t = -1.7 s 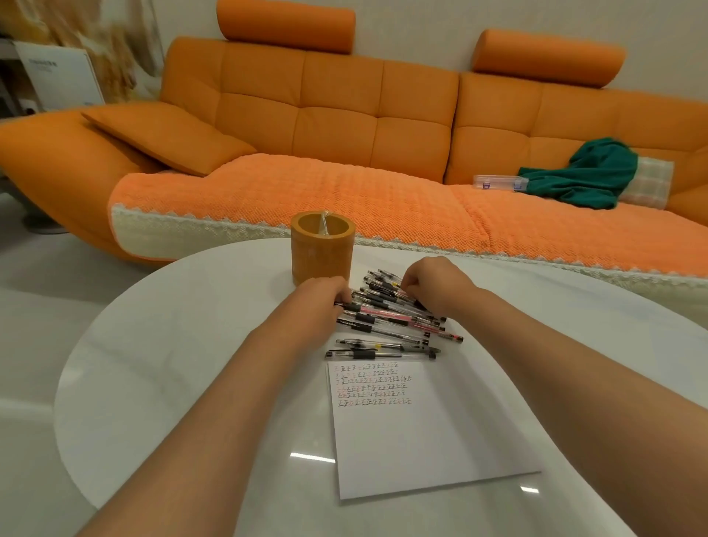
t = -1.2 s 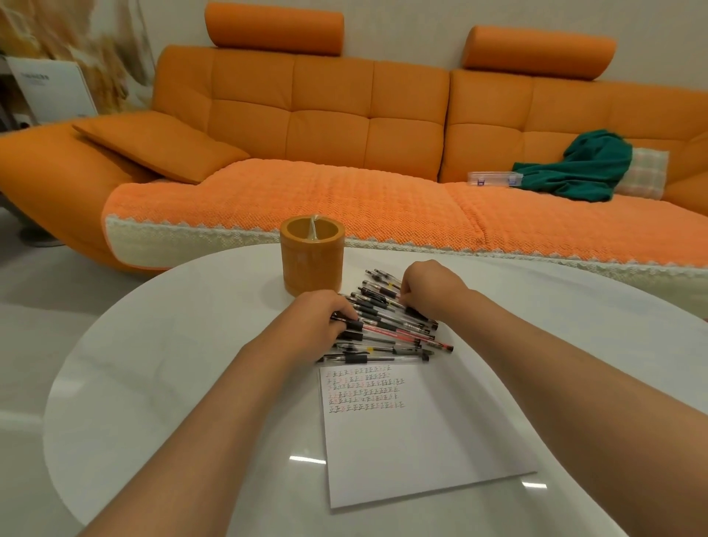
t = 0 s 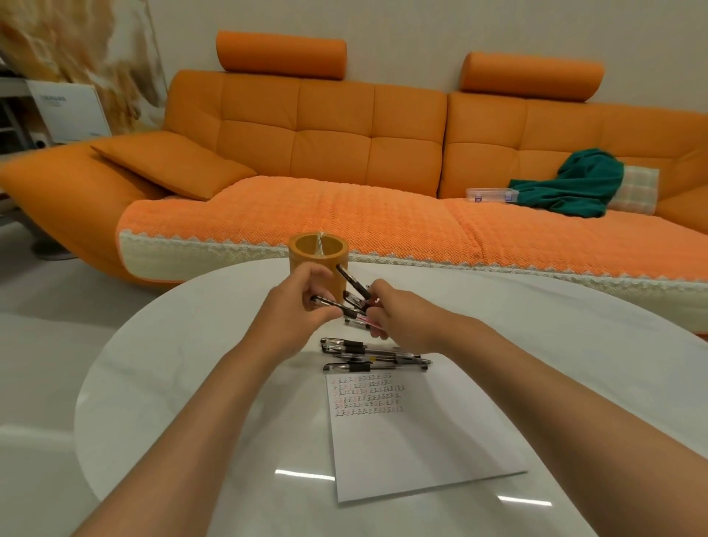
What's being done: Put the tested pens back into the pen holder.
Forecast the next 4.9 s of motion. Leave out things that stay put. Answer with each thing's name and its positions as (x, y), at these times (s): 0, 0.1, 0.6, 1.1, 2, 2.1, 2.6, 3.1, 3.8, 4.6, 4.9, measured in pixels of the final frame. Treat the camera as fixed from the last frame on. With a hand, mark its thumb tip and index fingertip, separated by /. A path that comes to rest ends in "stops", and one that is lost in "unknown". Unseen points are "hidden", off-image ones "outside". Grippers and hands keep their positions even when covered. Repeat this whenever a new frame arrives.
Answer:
bunch of red-ink gel pens: (356, 304) (352, 299) (341, 288) (344, 184) (335, 235) (331, 235) stops
bunch of black gel pens: (378, 305) (378, 305) (378, 305) (378, 305) (378, 305) (378, 305) (378, 305) (377, 305) (364, 314) (357, 306) (359, 281)
left hand: (343, 308)/(333, 278) (339, 299)/(328, 263) (330, 267)/(324, 225) (322, 257)/(302, 224) (319, 260)/(299, 227) (319, 261)/(306, 227) (319, 261)/(314, 238) (360, 321)/(367, 287) (351, 325)/(354, 301) (337, 325)/(339, 309) (339, 267)/(339, 261)
right hand: (367, 305)/(368, 308) (361, 301)/(358, 308) (337, 296)/(328, 302) (334, 195)/(334, 188) (324, 231)/(338, 219) (328, 219)/(336, 210) (365, 247)/(363, 232) (372, 328)/(378, 289) (374, 331)/(375, 318) (363, 316)/(363, 312) (356, 299)/(351, 295)

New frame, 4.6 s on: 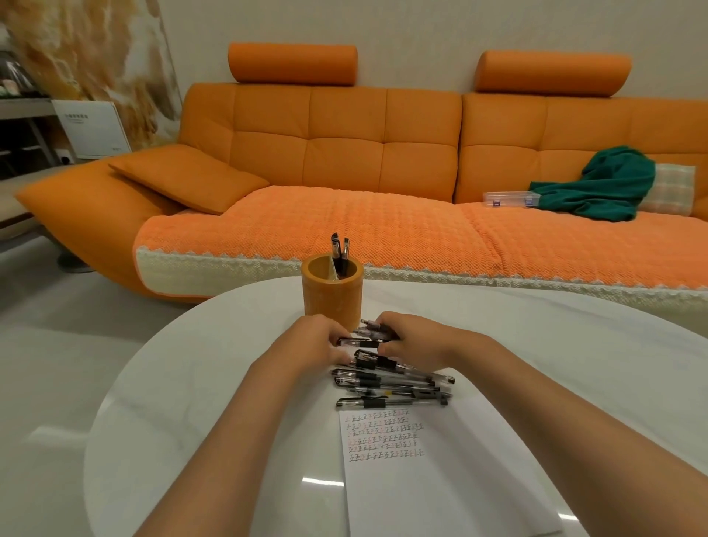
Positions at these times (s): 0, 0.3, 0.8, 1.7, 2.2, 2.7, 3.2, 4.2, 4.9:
bunch of black gel pens: (371, 337) (371, 314) (341, 221) (309, 254) (319, 256) (322, 253) (322, 250) (327, 262) (327, 262)
bunch of black gel pens: (387, 379) (387, 379) (387, 379) (387, 379) (387, 379) (387, 379) (387, 379) (367, 367) (361, 333)
left hand: (350, 354)/(352, 336) (351, 297)/(351, 291) (311, 279)/(302, 248) (312, 254)/(305, 212) (309, 263)/(308, 241) (317, 274)/(307, 245) (314, 281)/(312, 252) (341, 360)/(354, 331) (356, 339)/(354, 312)
right hand: (377, 346)/(378, 341) (369, 328)/(363, 325) (339, 214)/(339, 201) (312, 266)/(322, 267) (313, 265)/(322, 237) (327, 271)/(323, 266) (321, 274)/(314, 268) (376, 381)/(372, 364) (373, 347)/(367, 347)

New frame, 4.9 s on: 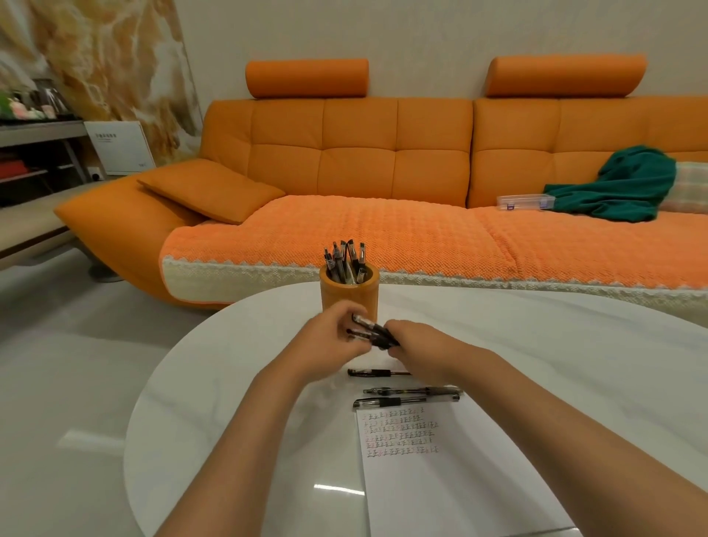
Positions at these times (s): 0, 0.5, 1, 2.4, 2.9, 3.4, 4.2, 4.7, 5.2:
bunch of black gel pens: (376, 334) (359, 285) (354, 212) (344, 253) (341, 256) (345, 262) stops
bunch of three black and gray pens: (405, 392) (405, 392) (405, 392) (405, 392) (405, 392) (405, 392) (377, 385) (370, 345) (378, 225)
left hand: (371, 339)/(370, 314) (345, 254)/(332, 221) (320, 260)/(316, 233) (323, 261)/(330, 238) (325, 243)/(329, 227) (326, 252)/(320, 222) (368, 399)/(367, 369) (360, 348)/(363, 333) (320, 261)/(310, 237)
right hand: (388, 348)/(383, 348) (351, 292)/(340, 289) (343, 210)/(341, 200) (324, 262)/(332, 247) (328, 258)/(328, 225) (344, 264)/(339, 213) (397, 390)/(376, 381) (386, 352)/(371, 352) (372, 225)/(361, 208)

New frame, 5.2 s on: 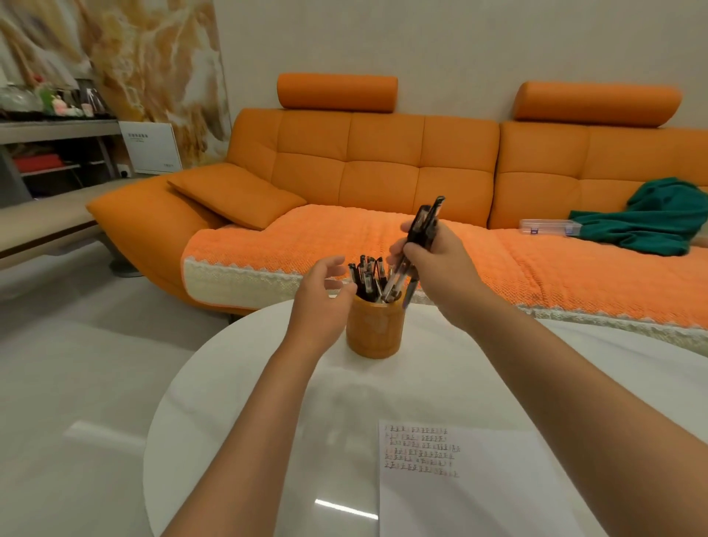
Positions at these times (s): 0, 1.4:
bunch of three black and gray pens: (415, 246) (369, 273)
left hand: (352, 277)/(344, 252) (364, 281)/(357, 246)
right hand: (409, 246)/(401, 228) (363, 274)/(376, 280)

